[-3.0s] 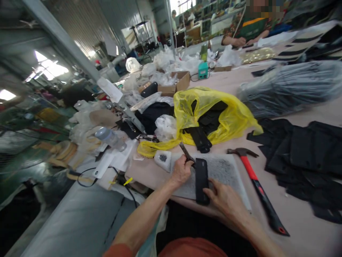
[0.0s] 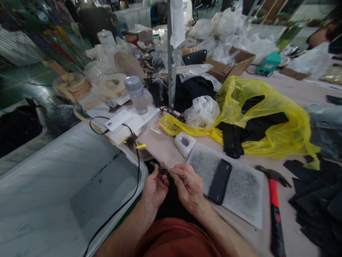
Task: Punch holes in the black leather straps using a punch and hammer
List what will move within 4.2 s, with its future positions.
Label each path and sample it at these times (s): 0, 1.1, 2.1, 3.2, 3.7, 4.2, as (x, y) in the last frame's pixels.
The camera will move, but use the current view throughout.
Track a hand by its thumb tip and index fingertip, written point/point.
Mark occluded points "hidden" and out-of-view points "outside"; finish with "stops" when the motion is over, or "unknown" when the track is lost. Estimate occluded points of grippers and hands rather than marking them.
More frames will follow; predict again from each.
metal hole punch: (160, 168) (161, 167) (157, 162) (198, 150) (210, 127) hidden
thin metal tweezers: (174, 172) (180, 181) (172, 173) hidden hidden hidden
left hand: (158, 167)/(162, 165) (159, 165)/(163, 162) (159, 163)/(158, 156) (193, 162)/(195, 155) (189, 154)/(180, 135) (189, 154)/(179, 134)
right hand: (176, 176)/(170, 173) (178, 181)/(174, 181) (175, 177)/(171, 179) (202, 144)/(200, 140) (236, 100)/(227, 118) unknown

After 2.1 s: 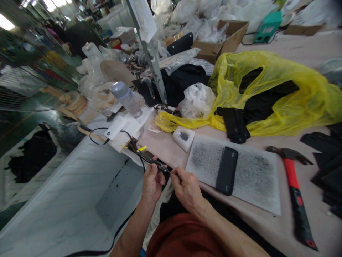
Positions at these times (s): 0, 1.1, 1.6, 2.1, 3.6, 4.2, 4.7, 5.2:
metal hole punch: (156, 163) (193, 144) (195, 120) hidden (186, 121) (182, 125) (189, 126) (188, 126)
left hand: (156, 165)/(157, 157) (191, 157)/(191, 150) (188, 149)/(175, 131) stops
right hand: (174, 175)/(172, 178) (194, 137)/(194, 133) (214, 86)/(211, 107) unknown

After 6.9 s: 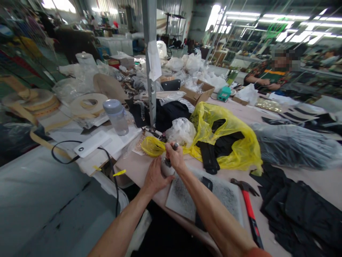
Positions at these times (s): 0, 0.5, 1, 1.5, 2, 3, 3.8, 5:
metal hole punch: (185, 162) (198, 168) (216, 206) (200, 184) (205, 171) (210, 174) (208, 172) (215, 179)
red and black claw hammer: (250, 211) (250, 211) (250, 211) (250, 211) (250, 211) (250, 211) (250, 211) (255, 219)
black leather strap: (204, 200) (204, 200) (204, 200) (205, 202) (202, 198) (205, 199) (206, 199) (208, 206)
left hand: (172, 177)/(162, 157) (172, 174)/(166, 157) (214, 226)/(219, 218) (210, 191)/(202, 186) (215, 182)/(208, 175) (217, 183)/(217, 180) (214, 180)/(214, 178) (213, 184)/(217, 183)

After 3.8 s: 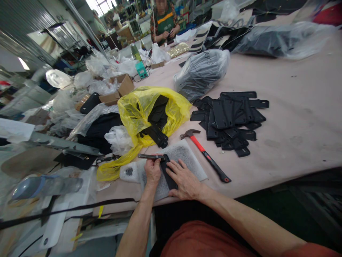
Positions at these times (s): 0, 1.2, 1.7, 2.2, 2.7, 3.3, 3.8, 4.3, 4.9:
metal hole punch: (151, 157) (162, 155) (162, 155) (161, 153) (163, 154) (157, 154) (146, 154) (148, 156) (153, 161)
red and black claw hammer: (205, 153) (204, 153) (205, 149) (207, 123) (205, 140) (203, 151) (205, 153) stops
black leather strap: (169, 173) (170, 177) (170, 177) (170, 177) (170, 177) (170, 177) (168, 175) (168, 166) (163, 156)
right hand: (170, 196)/(166, 170) (200, 155)/(201, 151) (197, 146)/(200, 152) (192, 148)/(198, 151) unknown

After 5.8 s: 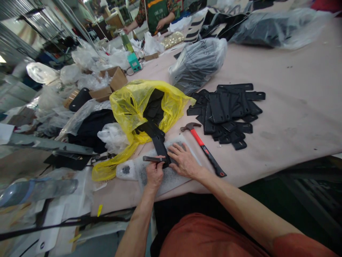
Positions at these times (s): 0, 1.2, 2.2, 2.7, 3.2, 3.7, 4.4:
metal hole punch: (154, 159) (164, 157) (163, 156) (159, 158) (147, 159) (147, 158) (149, 154)
red and black claw hammer: (204, 148) (200, 147) (205, 141) (197, 149) stops
left hand: (162, 161)/(164, 158) (164, 163)/(166, 159) (164, 163)/(166, 159) (164, 162)/(166, 158) (153, 161)/(155, 159) (153, 162)/(155, 159) (157, 158)/(158, 156)

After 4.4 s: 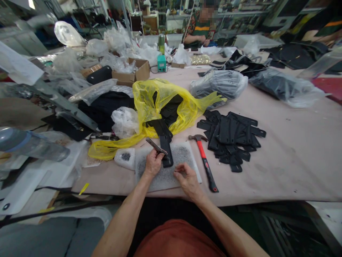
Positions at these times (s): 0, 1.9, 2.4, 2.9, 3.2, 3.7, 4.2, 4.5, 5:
black leather strap: (166, 151) (166, 151) (166, 152) (182, 149) (234, 134) stops
black leather strap: (162, 128) (162, 128) (162, 128) (162, 128) (162, 128) (159, 130) (157, 127) (159, 130) (169, 167)
left hand: (163, 154)/(165, 152) (160, 152)/(161, 152) (157, 153)/(156, 153) (157, 153)/(156, 152) (157, 154)/(155, 148) (158, 154)/(157, 150) (158, 155)/(158, 152) (158, 154)/(157, 152) (157, 153)/(155, 150)
right hand: (178, 171)/(176, 168) (226, 213)/(227, 217) (166, 150)/(170, 144) (186, 143)/(186, 145) (228, 120)/(233, 118) (161, 133)/(163, 129) (160, 132)/(161, 128) (165, 130)/(166, 127) (173, 172)/(172, 163)

